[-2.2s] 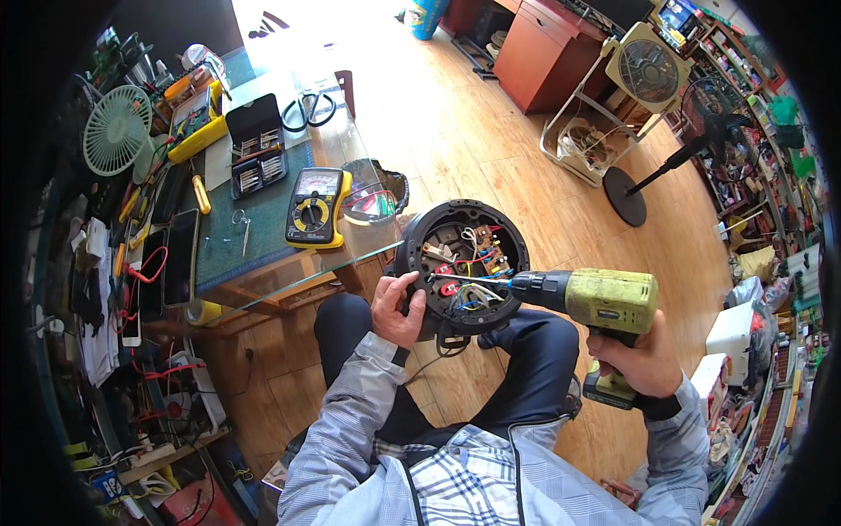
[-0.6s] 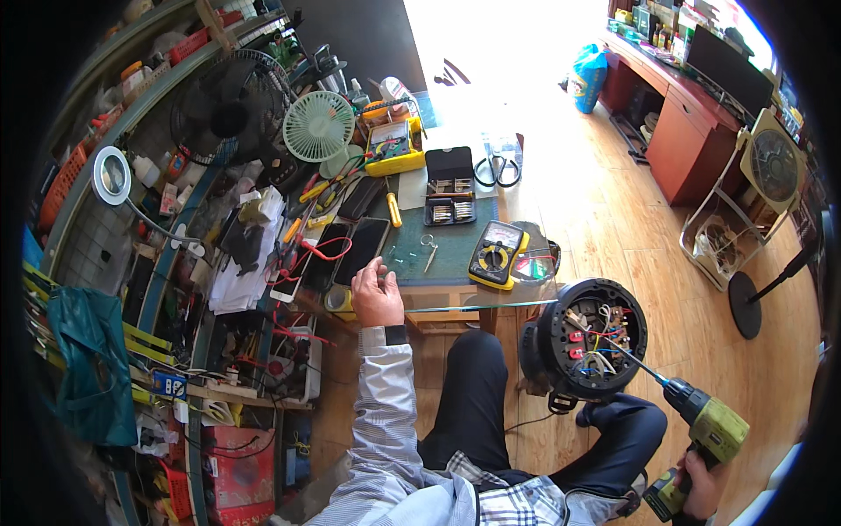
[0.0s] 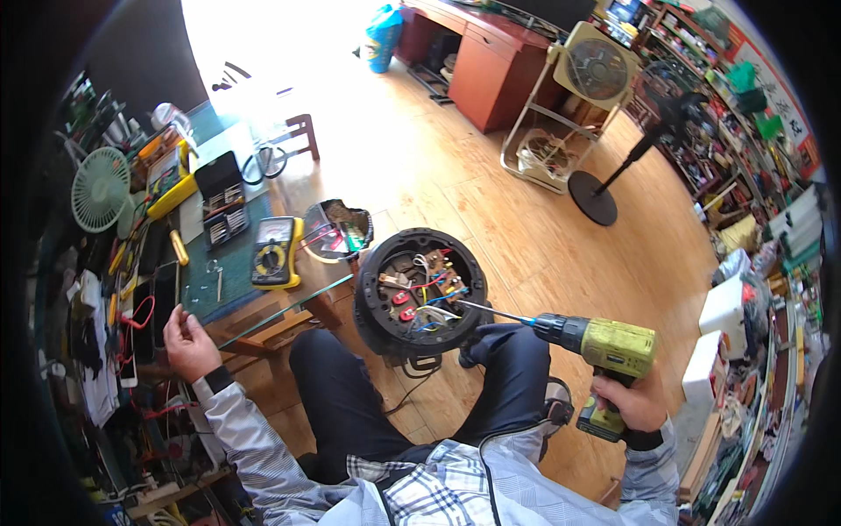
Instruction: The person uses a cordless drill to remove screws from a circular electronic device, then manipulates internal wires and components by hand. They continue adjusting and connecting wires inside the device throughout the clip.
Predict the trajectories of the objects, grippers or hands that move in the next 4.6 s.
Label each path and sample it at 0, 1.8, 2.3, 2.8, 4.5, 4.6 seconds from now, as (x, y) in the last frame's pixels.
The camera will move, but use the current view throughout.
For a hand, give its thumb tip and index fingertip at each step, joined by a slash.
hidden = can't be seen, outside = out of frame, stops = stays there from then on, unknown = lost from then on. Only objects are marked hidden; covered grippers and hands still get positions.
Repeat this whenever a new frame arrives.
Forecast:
green cordless drill: (611, 348) hidden (593, 313) (532, 243) (546, 230) (545, 230)
small blue magnetic bit ring: (530, 322) hidden (516, 308) hidden hidden hidden
left hand: (187, 316)/(178, 305) (445, 315)/(452, 306) stops

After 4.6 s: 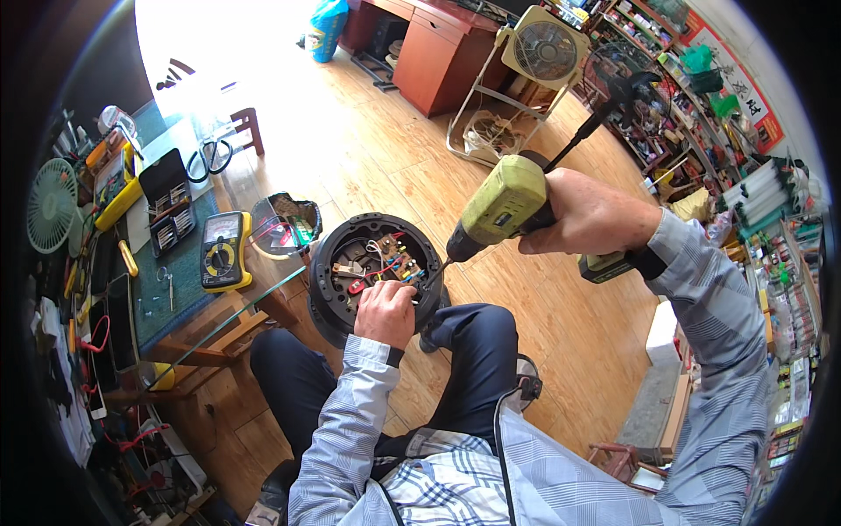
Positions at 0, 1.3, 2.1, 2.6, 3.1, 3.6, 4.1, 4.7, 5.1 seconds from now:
green cordless drill: (503, 204) (515, 207) (525, 213) (536, 227) (526, 232) (515, 236) (514, 220) stops
right hand: (525, 249)/(511, 220) (537, 250)/(529, 228) (539, 256)/(528, 230) (550, 272)/(536, 240) (545, 274)/(531, 244) (543, 274)/(523, 247) (540, 267)/(527, 237) stops

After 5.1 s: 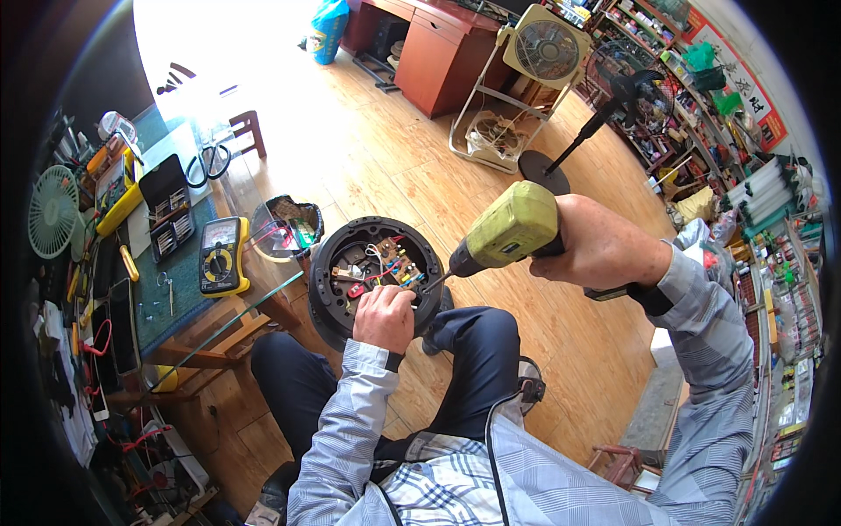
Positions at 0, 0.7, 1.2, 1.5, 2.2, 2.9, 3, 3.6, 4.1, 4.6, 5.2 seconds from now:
green cordless drill: (511, 227) (521, 220) (524, 228) (528, 229) (536, 235) (567, 250) (595, 266) (578, 364) (587, 380) (604, 381) (609, 318)
small blue magnetic bit ring: hidden hidden hidden hidden hidden (484, 268) (501, 261) (501, 322) (482, 325) (458, 310) (448, 293)
right hand: (539, 270)/(520, 241) (544, 264)/(529, 235) (545, 269)/(530, 242) (548, 272)/(530, 245) (553, 277)/(537, 248) (572, 291)/(565, 266) (587, 304)/(583, 277) (550, 388)/(560, 359) (560, 404)/(571, 376) (578, 409)/(588, 376) (593, 352)/(592, 327)

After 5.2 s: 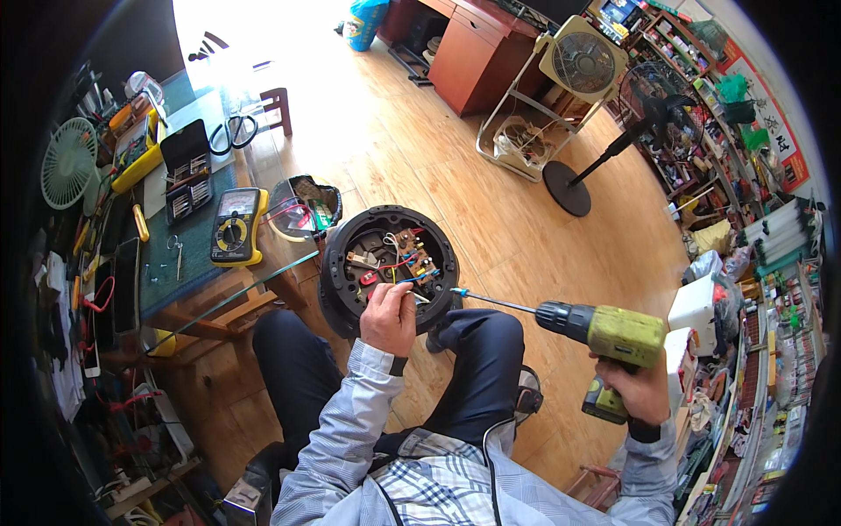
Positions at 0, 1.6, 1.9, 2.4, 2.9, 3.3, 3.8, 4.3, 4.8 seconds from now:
green cordless drill: (620, 337) (590, 298) (600, 303) (607, 367) (597, 391) (612, 411) (597, 406) (585, 412) (581, 411)
small blue magnetic bit ring: (463, 292) (442, 286) (447, 284) (453, 293) (432, 287) (334, 254) (429, 271) (426, 268) (426, 281)
right hand: (601, 369)/(602, 344) (579, 334)/(578, 308) (587, 340)/(587, 313) (584, 395)/(593, 364) (561, 414)/(574, 387) (576, 430)/(589, 402) (575, 423)/(588, 400) (563, 426)/(574, 405) (562, 425)/(571, 404)

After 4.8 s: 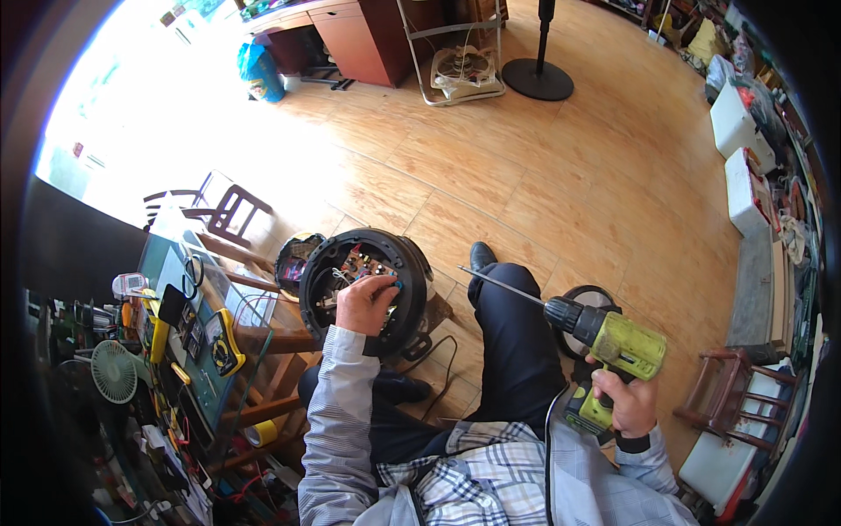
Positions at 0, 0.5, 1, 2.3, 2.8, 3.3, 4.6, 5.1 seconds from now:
green cordless drill: (622, 346) (619, 347) (613, 352) (616, 350) (588, 282) (545, 238) (386, 195) (394, 180)
small blue magnetic bit ring: (396, 284) (392, 284) (395, 298) (413, 301) (409, 284) (394, 293) (367, 303) (376, 300)
left hand: (395, 290)/(392, 279) (389, 290)/(388, 279) (386, 294)/(392, 285) (378, 294)/(410, 289) (395, 307)/(388, 295) (401, 304)/(394, 296) stops
right hand: (601, 373)/(607, 341) (598, 373)/(602, 343) (591, 380)/(591, 352) (590, 385)/(588, 350) (575, 321)/(570, 296) (551, 288)/(537, 257) (426, 234)/(389, 209) (436, 228)/(406, 200)

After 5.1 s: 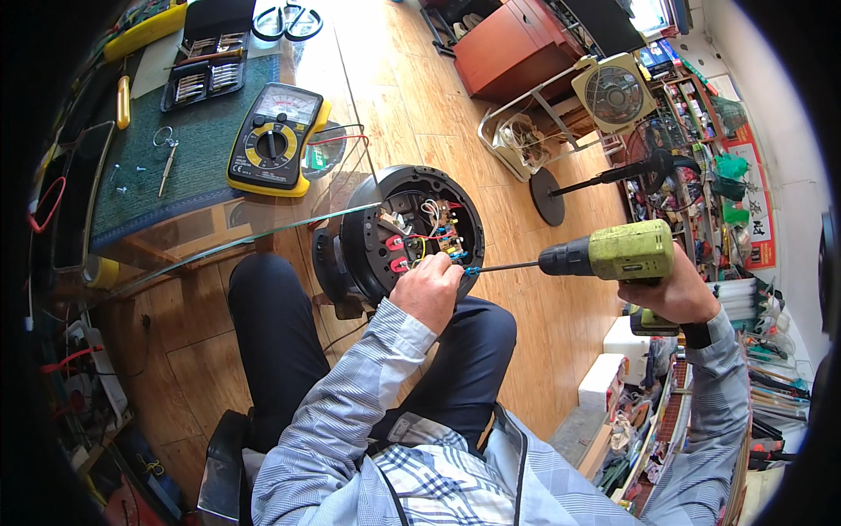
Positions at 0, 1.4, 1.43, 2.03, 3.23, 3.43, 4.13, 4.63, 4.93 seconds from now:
green cordless drill: (626, 252) (630, 253) (630, 254) (645, 265) (570, 381) (549, 391) (562, 375) (558, 373) (548, 369)
small blue magnetic bit ring: (472, 271) (473, 272) (473, 272) (481, 269) (493, 268) (500, 262) (537, 285) (536, 292) (523, 301)
left hand: (453, 280)/(455, 276) (452, 281)/(453, 276) (452, 281)/(453, 276) (468, 284)/(463, 265) (495, 263)/(493, 244) (510, 258)/(508, 240) (281, 220)/(279, 189) (124, 192)/(118, 159) (140, 183)/(133, 154)
right hand: (622, 295)/(612, 262) (626, 299)/(618, 265) (627, 299)/(619, 265) (635, 307)/(631, 272) (549, 402)/(542, 386) (530, 405)/(524, 387) (537, 384)/(535, 382) (538, 378)/(537, 377) (531, 373)/(528, 373)

